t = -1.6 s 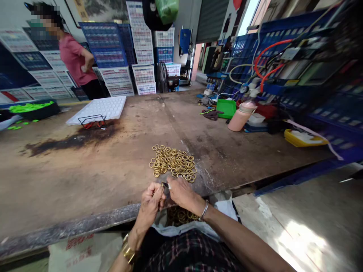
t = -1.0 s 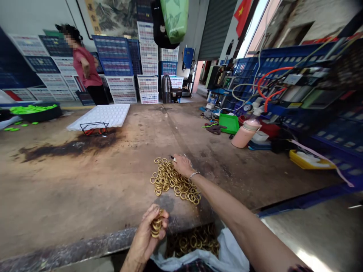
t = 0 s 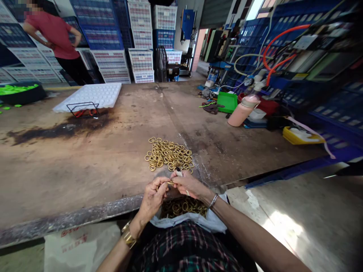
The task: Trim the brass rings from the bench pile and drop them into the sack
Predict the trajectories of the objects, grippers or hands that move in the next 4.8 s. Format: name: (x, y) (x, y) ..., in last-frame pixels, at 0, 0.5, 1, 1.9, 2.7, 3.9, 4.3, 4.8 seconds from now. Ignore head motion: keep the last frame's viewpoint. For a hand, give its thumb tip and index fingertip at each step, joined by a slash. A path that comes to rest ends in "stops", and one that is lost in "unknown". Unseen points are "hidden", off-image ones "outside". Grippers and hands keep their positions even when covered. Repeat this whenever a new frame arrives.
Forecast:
small trimming snips: (179, 172) (174, 176) (170, 183) (163, 175) (151, 138) (173, 186) (173, 185) (166, 194)
handful of brass rings: (164, 190) (162, 193) (161, 193) (156, 206) (141, 191) (162, 206) (161, 210) (159, 210)
brass ring: (170, 183) (166, 184) (164, 182) (162, 189) hidden hidden hidden hidden
left hand: (169, 183)/(172, 183) (167, 181)/(168, 187) (164, 181)/(164, 187) (159, 191)/(159, 200) (146, 179)/(146, 180) (165, 193)/(167, 197) (165, 196)/(166, 201) (162, 194)/(163, 203)
right hand: (172, 181)/(172, 181) (168, 177)/(171, 185) (169, 183)/(167, 186) (168, 177)/(163, 175) (152, 139)/(152, 139) (166, 187)/(167, 194) (167, 185)/(168, 195) (170, 197)/(165, 198)

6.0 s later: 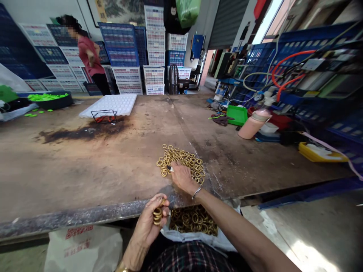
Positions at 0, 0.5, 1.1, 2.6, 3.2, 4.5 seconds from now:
small trimming snips: (170, 168) (178, 171) (179, 176) (173, 189) (176, 196) (182, 180)
handful of brass rings: (158, 215) (157, 193) (164, 191) (166, 201) (152, 204) (163, 193)
brass ring: hidden (171, 175) (172, 186) (169, 188) hidden hidden
left hand: (163, 198)/(165, 197) (165, 187)/(166, 184) (173, 185)/(174, 189) (168, 189)/(168, 196) (157, 189)/(155, 191) (173, 188)/(174, 191)
right hand: (174, 171)/(172, 168) (175, 173)/(173, 175) (173, 179)/(176, 184) (174, 190)/(171, 191) (173, 200)/(175, 194) (175, 184)/(177, 190)

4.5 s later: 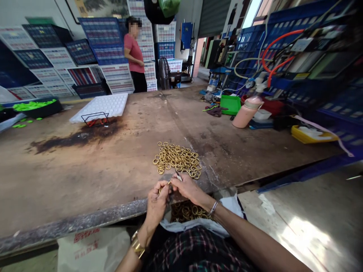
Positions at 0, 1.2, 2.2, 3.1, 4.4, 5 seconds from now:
small trimming snips: (178, 176) (173, 187) (187, 174) (187, 173) (187, 184) (179, 192)
handful of brass rings: (161, 191) (167, 200) (175, 230) hidden hidden hidden
left hand: (169, 185)/(171, 188) (169, 186)/(169, 192) (183, 210)/(182, 216) (182, 210)/(180, 206) (179, 190)/(179, 196) (177, 190)/(178, 198)
right hand: (172, 180)/(174, 186) (176, 187)/(173, 188) (189, 178)/(186, 172) (188, 174)/(184, 169) (181, 184)/(179, 191) (182, 192)/(179, 194)

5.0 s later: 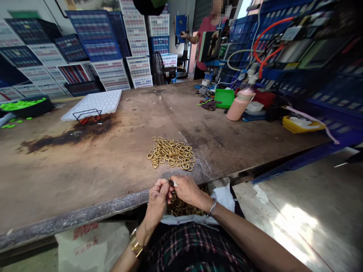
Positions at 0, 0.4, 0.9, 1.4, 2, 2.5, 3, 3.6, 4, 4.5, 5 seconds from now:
small trimming snips: (173, 184) (170, 178) (171, 163) (173, 163) (174, 166) (174, 165) (174, 161) (171, 162) (170, 167) stops
small bunch of brass rings: (169, 186) (167, 186) (161, 187) (159, 182) (157, 170) (165, 168) (166, 168) (165, 169) (165, 170) (164, 172) (164, 173)
left hand: (170, 182)/(171, 189) (169, 188)/(171, 196) (161, 185)/(162, 183) (160, 172)/(159, 176) (162, 162)/(162, 170) (166, 162)/(166, 170) (165, 164)/(168, 169) (165, 167)/(166, 171) stops
right hand: (176, 184)/(173, 186) (175, 181)/(172, 179) (176, 165)/(174, 160) (175, 164)/(172, 163) (170, 166)/(169, 169) (168, 162)/(168, 167) (168, 162)/(170, 166) (167, 163)/(167, 167) (173, 168)/(169, 167) stops

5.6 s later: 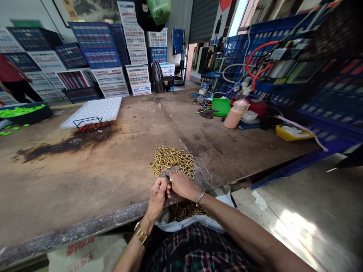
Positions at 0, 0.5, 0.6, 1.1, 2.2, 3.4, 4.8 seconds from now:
small trimming snips: (168, 178) (172, 173) (172, 174) (175, 172) (173, 174) (167, 182) (168, 179)
small bunch of brass rings: (167, 185) (161, 189) (161, 189) (159, 192) (165, 187) (164, 189) (159, 191)
left hand: (169, 181)/(169, 187) (160, 178)/(164, 185) (160, 178)/(164, 185) (160, 179)/(161, 186) (164, 180)/(164, 183) (164, 182)/(164, 186) (159, 182)/(160, 182)
right hand: (173, 179)/(171, 178) (165, 178)/(166, 185) (165, 178)/(166, 184) (170, 176)/(169, 178) (166, 175)/(170, 181) (171, 184)/(168, 183) (162, 179)/(161, 182)

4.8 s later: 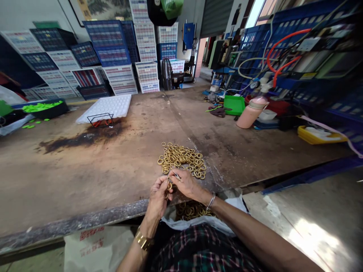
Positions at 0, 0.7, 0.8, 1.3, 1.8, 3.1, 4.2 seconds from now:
small trimming snips: (178, 177) (179, 172) (179, 173) (178, 173) (174, 181) (171, 166) (174, 174)
small bunch of brass rings: (169, 188) (168, 190) (168, 191) (172, 189) (172, 188) (163, 195) (171, 180)
left hand: (169, 179)/(169, 180) (170, 180)/(169, 179) (170, 180)/(169, 178) (170, 181)/(171, 186) (170, 181)/(171, 186) (164, 181)/(164, 187) (171, 176)/(172, 181)
right hand: (172, 177)/(170, 179) (171, 175)/(175, 179) (172, 175)/(175, 179) (172, 175)/(173, 179) (175, 182)/(174, 184) (174, 168)/(174, 164) (174, 175)/(170, 175)

